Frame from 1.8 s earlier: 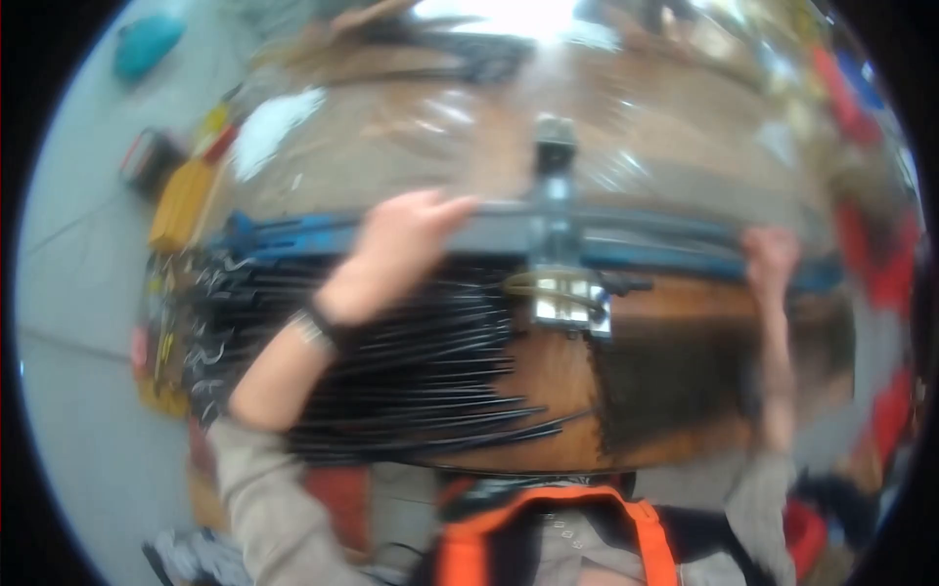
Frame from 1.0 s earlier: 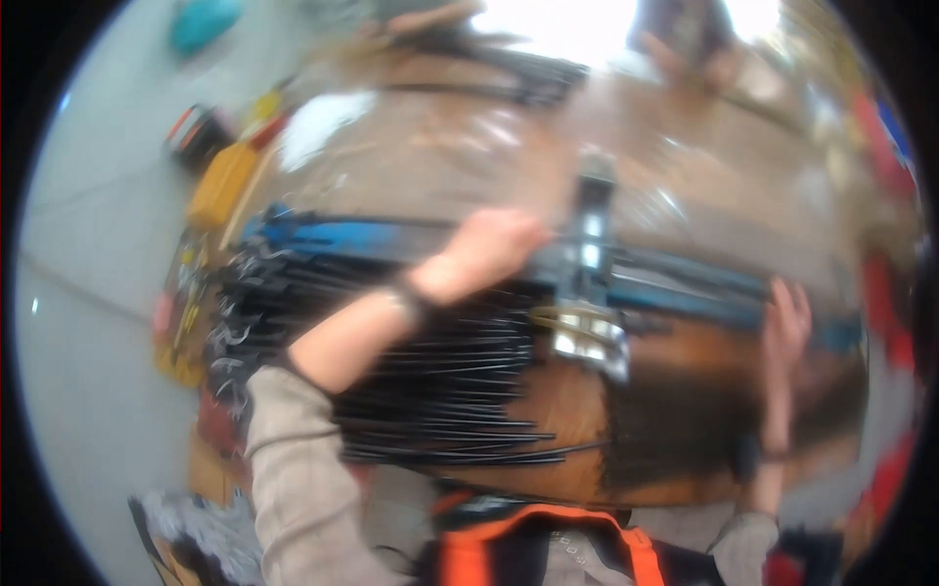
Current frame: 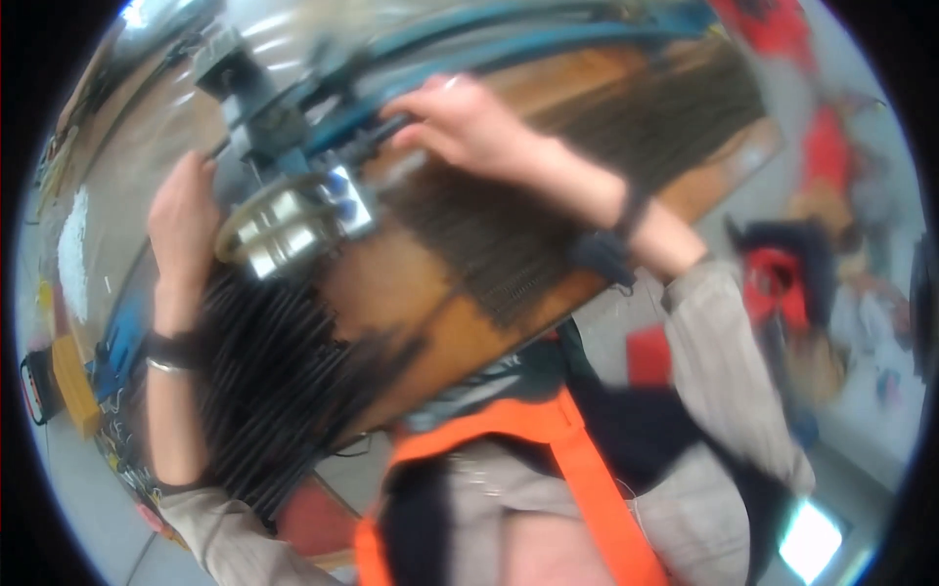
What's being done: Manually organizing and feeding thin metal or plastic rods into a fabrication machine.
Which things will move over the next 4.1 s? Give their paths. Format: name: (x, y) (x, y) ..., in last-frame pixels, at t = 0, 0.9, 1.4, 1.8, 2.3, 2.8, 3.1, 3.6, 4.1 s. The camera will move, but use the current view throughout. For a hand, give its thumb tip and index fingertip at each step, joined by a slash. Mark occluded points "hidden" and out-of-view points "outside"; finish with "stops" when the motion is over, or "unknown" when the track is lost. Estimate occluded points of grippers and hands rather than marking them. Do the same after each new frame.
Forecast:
black umbrella shaft: (205, 158) hidden hidden (146, 166) stops
black umbrella shaft: hidden (345, 405) (249, 383) (247, 185) (187, 183) (157, 325) (144, 327) (59, 358) (104, 392)
long thin coil spring: hidden hidden (537, 143) (552, 85) (457, 27) (393, 125) (383, 118) (105, 95) (97, 174)
black machine lever: (381, 132) hidden hidden hidden hidden hidden hidden (304, 170) (304, 170)
left hand: (209, 164)/(209, 161) (401, 342)/(393, 345) (337, 316)/(350, 271) (296, 166)/(342, 89) (224, 184)/(233, 125) (201, 292)/(199, 237) (191, 299)/(200, 240) (65, 350)/(49, 325) (110, 386)/(93, 366)
right hand: (407, 156)/(398, 127) (466, 257)/(450, 253) (445, 245)/(414, 224) (546, 81)/(549, 43) (507, 84)/(522, 25) (413, 103)/(408, 83) (429, 127)/(425, 89) (315, 102)/(310, 91) (203, 170)/(210, 160)

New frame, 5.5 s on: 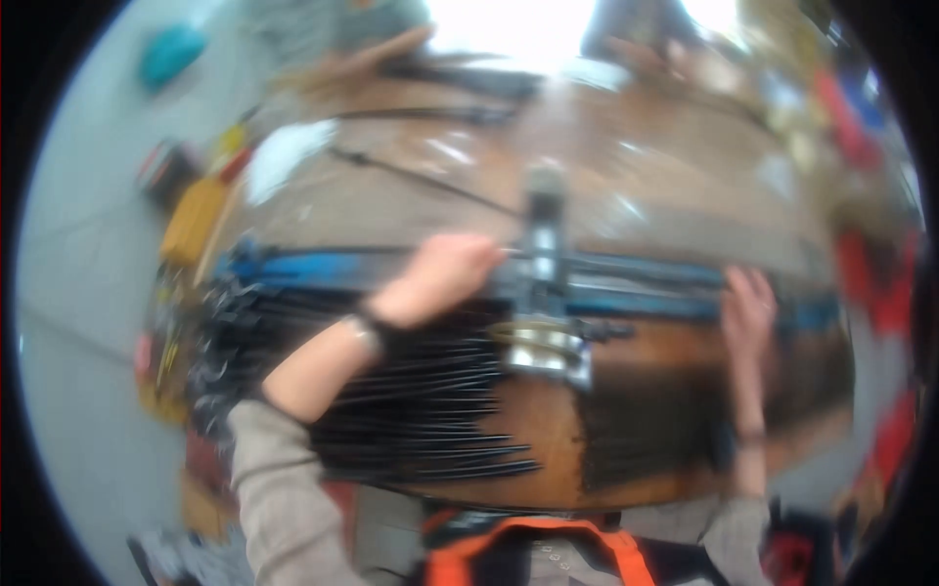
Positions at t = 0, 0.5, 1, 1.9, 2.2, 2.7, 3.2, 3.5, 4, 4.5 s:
black umbrella shaft: (455, 252) (455, 240) (449, 255) hidden hidden (406, 157) stops
black umbrella shaft: hidden hidden hidden (409, 462) (415, 446) (458, 442) (479, 453) (492, 451) (638, 315) (638, 316)
long thin coil spring: hidden hidden hidden hidden hidden (697, 416) (681, 427) (696, 414) (746, 362) (765, 352)
machine's sliding metal block: (745, 290) (779, 282) stops
black machine lever: (613, 331) (629, 311) (615, 320) stops
left hand: (496, 256)/(482, 259) (486, 242)/(474, 244) (478, 251)/(478, 252) (465, 466)/(461, 452) (470, 439)/(471, 426) (491, 441)/(498, 428) (500, 456)/(510, 444) (509, 455)/(509, 448) (639, 334)/(672, 315) (644, 326)/(671, 310)
right hand: (727, 294)/(731, 272) (636, 339)/(637, 319) (597, 388)/(604, 360) (616, 384)/(620, 376) (613, 400)/(614, 391) (622, 434)/(625, 431) (579, 455)/(583, 433) (597, 449)/(599, 431) (752, 356)/(762, 343) (774, 342)/(785, 331)

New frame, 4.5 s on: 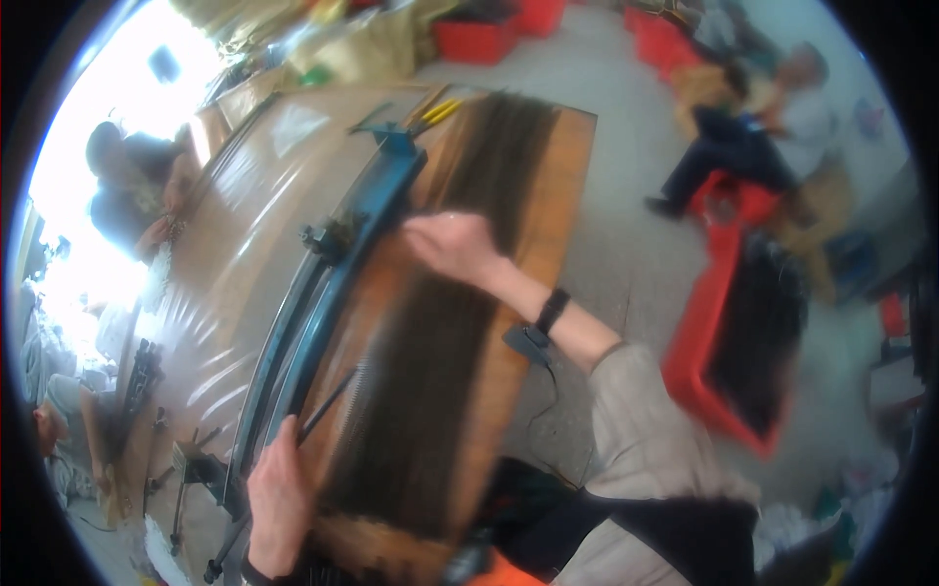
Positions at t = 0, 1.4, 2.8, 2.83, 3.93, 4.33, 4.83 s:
black umbrella shaft: (282, 461) outside (239, 510) (239, 509) (252, 508) (219, 514) (184, 497)
long thin coil spring: (399, 278) (138, 485) hidden hidden hidden hidden hidden
black machine lever: (279, 485) (279, 485) hidden hidden (292, 477) stops
left hand: (297, 452)/(290, 419) outside (234, 504)/(234, 511) (236, 501)/(237, 509) (233, 503)/(237, 511) (218, 513)/(214, 513) (291, 570)/(285, 572)
right hand: (395, 259)/(385, 241) (289, 390)/(281, 386) (318, 265)/(318, 263) (319, 265)/(318, 263) (322, 452)/(302, 443) (353, 482)/(330, 475) (353, 475)/(347, 470)

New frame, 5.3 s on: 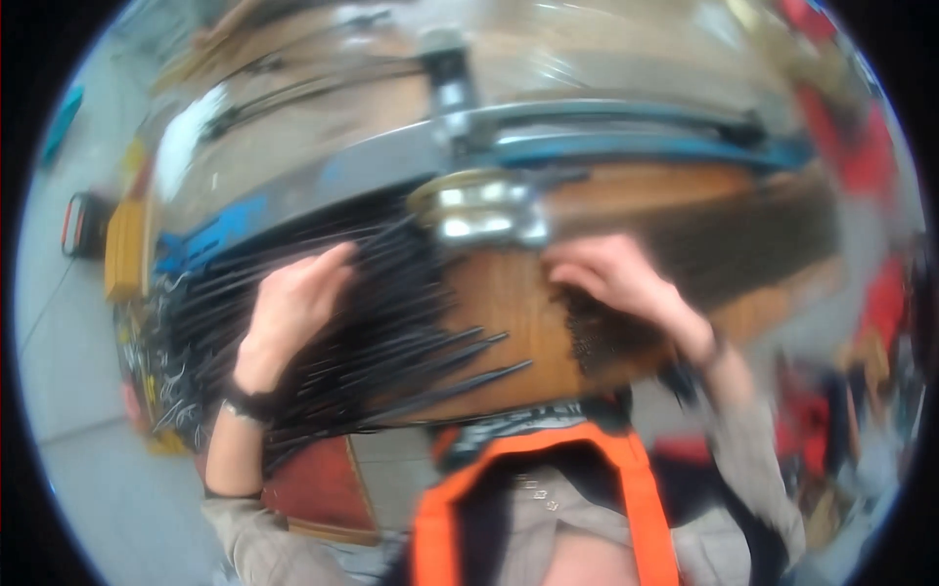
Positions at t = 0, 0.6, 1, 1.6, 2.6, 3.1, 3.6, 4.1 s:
black umbrella shaft: (315, 278) (457, 331) (506, 238) (642, 164) (431, 171) (393, 197) (416, 232) (215, 158)
long thin coil spring: hidden (695, 283) (721, 225) (767, 233) (671, 193) (636, 187) (656, 233) hidden
left hand: (351, 274)/(359, 245) (489, 326)/(515, 296) (528, 248)/(562, 221) (649, 193)/(681, 180) (453, 170)/(500, 131) (405, 203)/(451, 160) (433, 233)/(481, 195) (231, 162)/(239, 127)
right hand: (564, 274)/(560, 259) (579, 313)/(587, 292) (673, 248)/(694, 216) (780, 212)/(790, 206) (684, 203)/(682, 181) (645, 198)/(624, 194) (646, 248)/(650, 205) (653, 171)/(655, 155)

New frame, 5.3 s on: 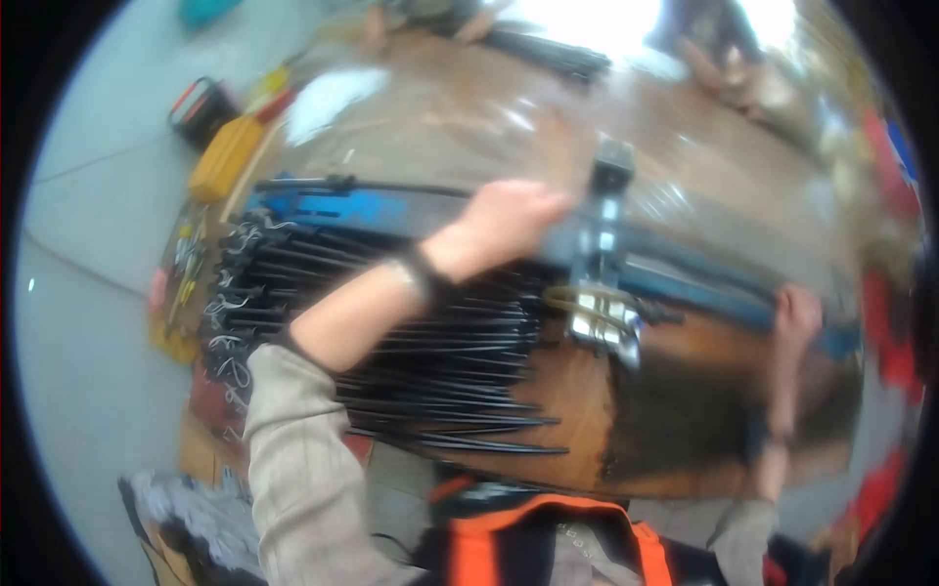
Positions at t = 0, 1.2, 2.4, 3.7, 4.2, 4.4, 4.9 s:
black umbrella shaft: (491, 196) (531, 213) (493, 126) (493, 126) hidden hidden hidden
black umbrella shaft: hidden hidden (413, 296) (688, 308) (664, 269) (585, 254) (567, 293)
long thin coil spring: hidden hidden hidden (745, 363) (717, 318) (718, 331) (663, 331)
left hand: (552, 215)/(547, 213) (552, 214)/(537, 216) (455, 310)/(451, 301) (652, 304)/(706, 298) (627, 268)/(686, 265) (562, 256)/(623, 242) (536, 291)/(597, 274)
right hand: (784, 294)/(786, 295) (681, 328)/(688, 304) (645, 363)/(645, 352) (742, 344)/(764, 326) (701, 339)/(736, 307) (710, 353)/(738, 315) (671, 337)/(691, 310)

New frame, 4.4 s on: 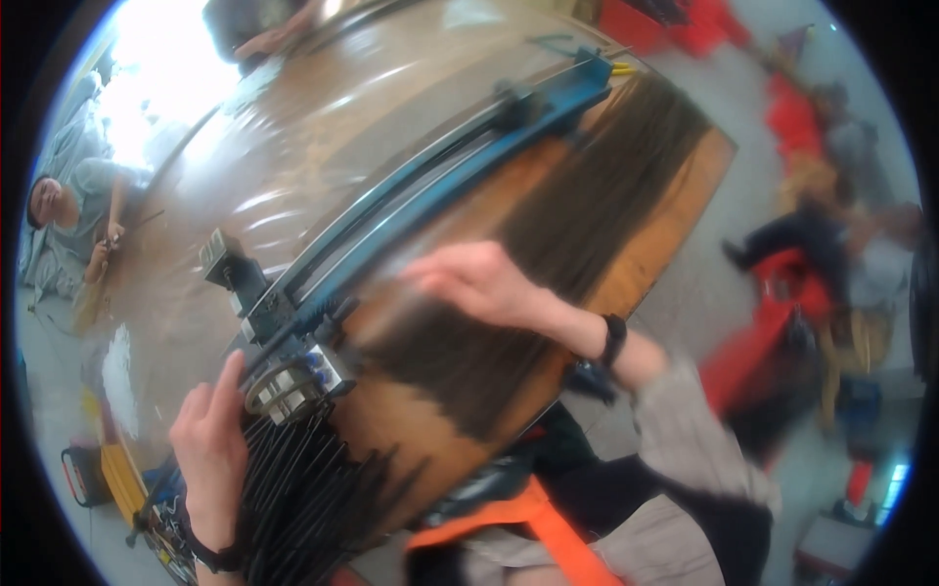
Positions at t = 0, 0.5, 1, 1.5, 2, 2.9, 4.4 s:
black umbrella shaft: (220, 398) (251, 422) (142, 445) (184, 461) (236, 344) (246, 347) (181, 321)
long thin coil spring: (389, 281) (350, 339) (127, 278) (153, 332) hidden hidden hidden
machine's sliding metal block: (514, 108) (514, 108) (514, 108) (514, 108) (504, 126) (366, 215) (366, 215)
left hand: (230, 398)/(235, 350) (248, 430)/(249, 387) (136, 475)/(119, 448) (171, 478)/(153, 455) (242, 334)/(238, 330) (243, 334)/(241, 342) (303, 448)/(295, 451)
right hand: (409, 301)/(389, 247) (365, 332)/(350, 297) (260, 285)/(253, 277) (258, 291)/(259, 294) (473, 131)/(475, 128) (425, 276)/(409, 269) (407, 357)/(400, 344)

